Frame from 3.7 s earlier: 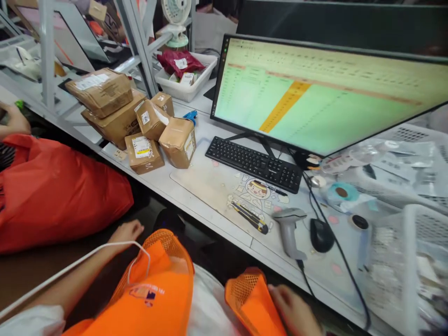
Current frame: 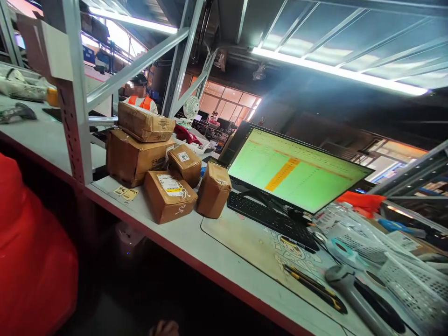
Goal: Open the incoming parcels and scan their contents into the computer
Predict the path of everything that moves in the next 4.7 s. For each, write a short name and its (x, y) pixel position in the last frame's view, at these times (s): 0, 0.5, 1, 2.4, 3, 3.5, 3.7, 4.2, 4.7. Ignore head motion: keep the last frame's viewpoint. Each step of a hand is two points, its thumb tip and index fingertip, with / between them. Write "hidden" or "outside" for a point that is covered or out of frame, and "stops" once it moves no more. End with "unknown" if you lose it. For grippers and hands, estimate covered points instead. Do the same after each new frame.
tall brown cardboard parcel with white lettering: (214, 190) (214, 190) (214, 190) (245, 215) (247, 217) (249, 217) (249, 217) (251, 220) (257, 224)
gray handheld barcode scanner: (354, 294) (354, 294) (354, 294) (408, 324) (375, 292) (377, 319) (382, 320) (351, 288) (362, 313)

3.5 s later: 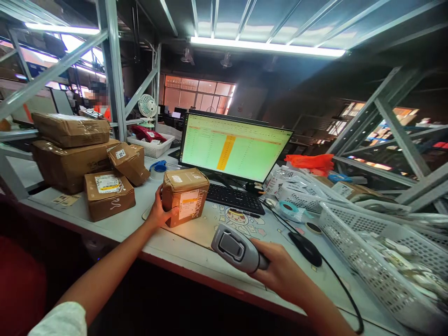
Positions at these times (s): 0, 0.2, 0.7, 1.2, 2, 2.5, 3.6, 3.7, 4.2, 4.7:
gray handheld barcode scanner: (239, 250) (242, 249) (269, 237) (279, 265) stops
left hand: (177, 208)/(163, 185) (177, 208)/(163, 184) (179, 208)/(162, 183) outside outside outside outside outside outside outside
right hand: (244, 264)/(240, 257) (244, 263)/(241, 256) (269, 243)/(278, 239) unknown

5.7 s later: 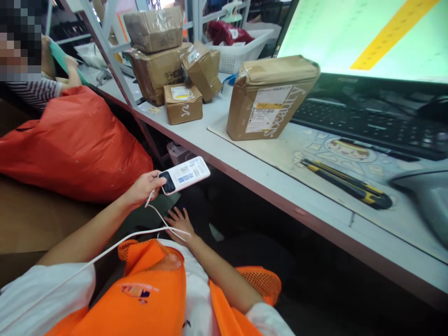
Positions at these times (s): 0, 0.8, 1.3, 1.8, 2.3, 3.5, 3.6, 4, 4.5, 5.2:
white power bank with blue print: (185, 175) (211, 202) (220, 207) (225, 209) (225, 209) (218, 211) (218, 210) (218, 211) (212, 223) (202, 206)
white USB cable: (130, 236) (140, 193) (147, 193) (146, 190) (144, 193) (144, 191) (144, 192) (123, 202) (119, 226) (157, 214)
left hand: (168, 178)/(164, 181) (199, 194)/(199, 195) (195, 197)/(201, 191) (200, 197)/(205, 196) (200, 203)/(200, 206) (194, 213)/(190, 215) (192, 213)/(190, 215) (189, 215)/(187, 219) (185, 236)/(184, 239) (196, 213)/(201, 212)
right hand: (166, 226)/(165, 216) (220, 199)/(223, 199) (230, 201)/(231, 202) (235, 202)/(234, 202) (235, 203)/(236, 202) (226, 203)/(229, 202) (226, 203)/(229, 202) (228, 204)/(231, 200) (220, 214)/(222, 207) (209, 193)/(214, 193)

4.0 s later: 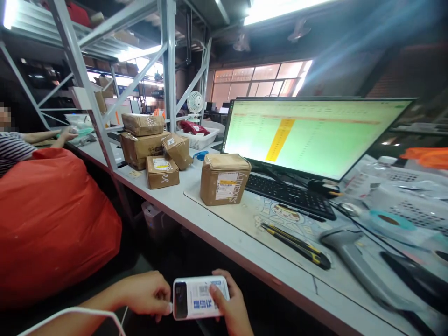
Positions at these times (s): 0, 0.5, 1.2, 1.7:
white power bank with blue print: (200, 297) (194, 319) (181, 291) (148, 234)
white USB cable: (81, 310) outside (126, 319) (92, 314)
left hand: (166, 312)/(164, 320) outside (174, 304)/(180, 300) (148, 238)/(153, 242)
right hand: (210, 285)/(212, 276) (202, 302)/(204, 289) (189, 270)/(193, 267) (183, 265)/(187, 265)

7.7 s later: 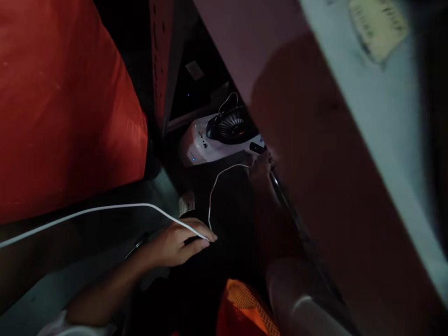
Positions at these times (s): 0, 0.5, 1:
white USB cable: (147, 205) (148, 204) outside
left hand: (207, 242)/(216, 243) (206, 239)/(214, 240) outside

